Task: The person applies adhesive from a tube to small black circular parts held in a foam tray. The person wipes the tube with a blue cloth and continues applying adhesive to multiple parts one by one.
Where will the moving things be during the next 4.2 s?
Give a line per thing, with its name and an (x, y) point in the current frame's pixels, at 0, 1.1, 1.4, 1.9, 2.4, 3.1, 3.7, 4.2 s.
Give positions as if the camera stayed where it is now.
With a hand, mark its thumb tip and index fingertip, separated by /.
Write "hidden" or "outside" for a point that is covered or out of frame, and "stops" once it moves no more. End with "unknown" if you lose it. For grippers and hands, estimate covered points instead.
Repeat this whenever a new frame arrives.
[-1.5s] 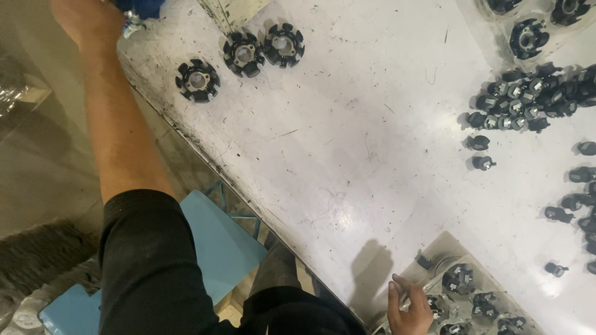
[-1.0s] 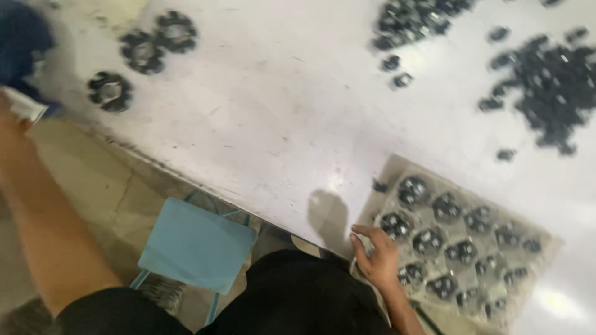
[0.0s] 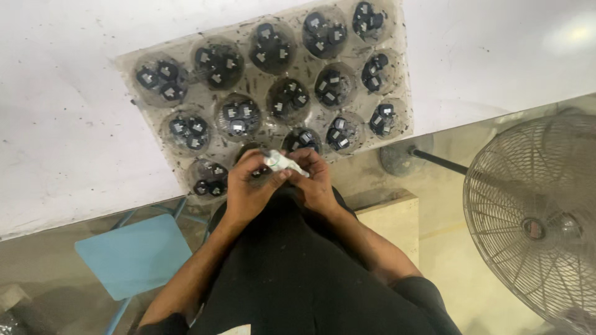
white and blue adhesive tube: (284, 165) (374, 138) (380, 166) (378, 162) (381, 160) (379, 167) (372, 190) (365, 190)
small black round part: (278, 106) (283, 129) (307, 144) (306, 141) (311, 135) (309, 141) (317, 185) (315, 185)
left hand: (286, 174)/(278, 156) (292, 144)/(270, 104) (311, 157)/(306, 122) (308, 153)/(299, 120) (313, 155)/(305, 115) (318, 157)/(306, 122) (315, 197)/(316, 172) (312, 197)/(314, 174)
right hand: (288, 171)/(291, 157) (375, 145)/(393, 141) (385, 169)/(410, 178) (393, 162)/(409, 186) (398, 161)/(411, 195) (399, 165)/(413, 194) (388, 188)/(402, 207) (380, 188)/(396, 211)

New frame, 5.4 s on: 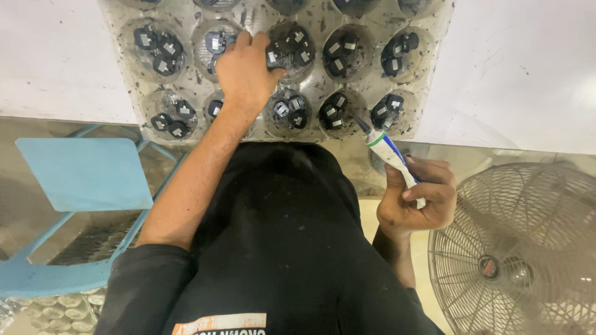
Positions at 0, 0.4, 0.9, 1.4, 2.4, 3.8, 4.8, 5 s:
white and blue adhesive tube: (390, 154) (390, 155) (365, 160) (373, 178) (371, 175) (370, 171) (397, 165) (394, 164)
small black round part: (304, 56) (292, 84) (280, 115) (297, 132) (304, 123) (312, 140) (295, 51) hidden
left hand: (282, 73)/(267, 45) (299, 73)/(305, 53) (291, 133)/(274, 83) (305, 144)/(307, 104) (310, 143)/(310, 98) (304, 153)/(321, 126) (294, 56)/(292, 43) (304, 46)/(292, 29)
right hand: (389, 161)/(411, 188) (388, 162)/(410, 188) (366, 167)/(397, 187) (384, 176)/(400, 211) (389, 174)/(402, 211) (388, 175)/(401, 206) (395, 167)/(418, 200) (392, 167)/(416, 198)

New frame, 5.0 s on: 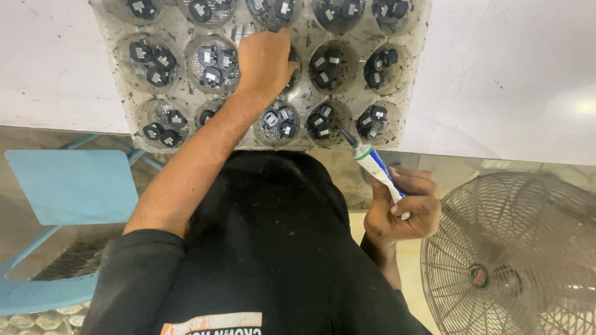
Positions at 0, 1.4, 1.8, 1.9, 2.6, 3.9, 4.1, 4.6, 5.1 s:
white and blue adhesive tube: (377, 169) (358, 188) (359, 187) (358, 186) (365, 180) (388, 172) (388, 167) (389, 158) (325, 118)
small black round part: hidden (297, 141) (297, 136) (297, 134) (312, 149) (284, 59) (285, 56) (282, 57) (278, 54)
left hand: (293, 63)/(282, 47) (302, 157)/(304, 118) (302, 155)/(303, 113) (301, 154)/(302, 113) (310, 164)/(321, 131) (294, 67)/(273, 58) (295, 64)/(275, 53) (285, 61)/(277, 48) (76, 75)/(60, 67)
right hand: (376, 173)/(399, 202) (377, 191)/(388, 223) (375, 187)/(386, 221) (373, 186)/(386, 220) (374, 192)/(391, 218) (387, 176)/(408, 206) (386, 174)/(407, 204) (389, 164)/(408, 192) (330, 130)/(355, 157)

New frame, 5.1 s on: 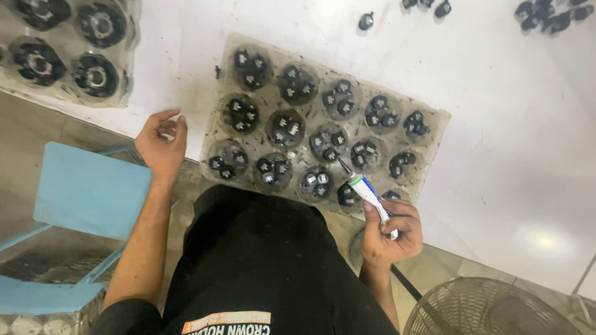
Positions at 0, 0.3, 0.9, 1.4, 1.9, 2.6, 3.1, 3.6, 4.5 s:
white and blue adhesive tube: (367, 193) (308, 170) (234, 140) (203, 86) (208, 76) (117, 66) outside outside outside
plastic tray of black stator rings: (56, 37) (56, 37) outside outside outside outside stops
left hand: (183, 111)/(177, 104) (135, 89)/(128, 81) (81, 65)/(69, 52) outside (12, 55)/outside outside outside outside outside
right hand: (369, 202)/(385, 227) (310, 180)/(325, 203) (235, 149)/(253, 165) (207, 78)/(225, 86) (209, 74)/(214, 77) (114, 71)/(122, 84) outside outside outside

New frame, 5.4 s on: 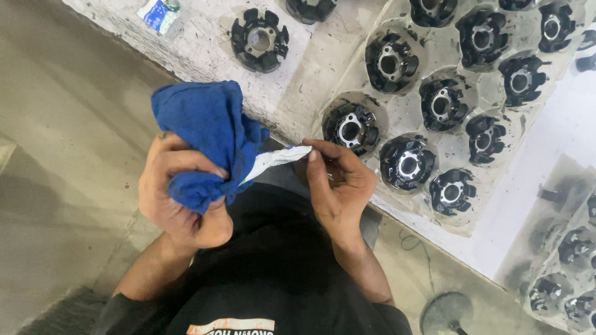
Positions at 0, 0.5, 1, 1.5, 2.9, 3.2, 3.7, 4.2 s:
white and blue adhesive tube: (270, 161) (269, 174) (279, 192) (281, 183) (274, 188) stops
blue cloth: (207, 140) (233, 140) (255, 148) (256, 139) (260, 139) (259, 139) (260, 140) (265, 140)
left hand: (222, 180)/(209, 166) (219, 139)/(227, 134) (235, 132)/(250, 122) (235, 136)/(247, 123) (252, 148)/(258, 129) (248, 146)/(256, 123) (251, 148)/(258, 134) (257, 150)/(262, 136)
right hand: (314, 155)/(311, 144) (290, 202)/(302, 175) (298, 232)/(323, 214) (301, 216)/(321, 195) (290, 201)/(278, 210) (294, 200)/(279, 210) (287, 196)/(274, 212) (272, 221)/(271, 216)

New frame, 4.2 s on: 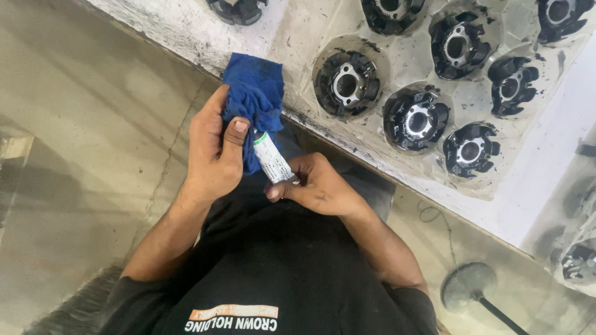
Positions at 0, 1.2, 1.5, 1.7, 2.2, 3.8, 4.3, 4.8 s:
white and blue adhesive tube: (272, 159) (277, 157) (275, 156) (278, 158) (281, 162) (275, 151) (249, 154) (250, 159)
blue cloth: (253, 102) (257, 103) (255, 101) (257, 103) (259, 105) (255, 101) (230, 104) (230, 108)
plastic tray of small black parts: (578, 242) (578, 242) (578, 242) (578, 242) (578, 242) outside outside outside
left hand: (244, 114)/(250, 99) (245, 113)/(248, 90) (243, 113)/(251, 92) (246, 114)/(252, 91) (254, 117)/(257, 99) (239, 109)/(238, 105) (203, 115)/(209, 103) (206, 120)/(207, 116)
right hand: (272, 192)/(271, 189) (272, 183)/(270, 185) (279, 178)/(293, 180) (281, 176)/(283, 185) (297, 165)/(279, 185) (573, 227)/(591, 201) outside (588, 191)/outside

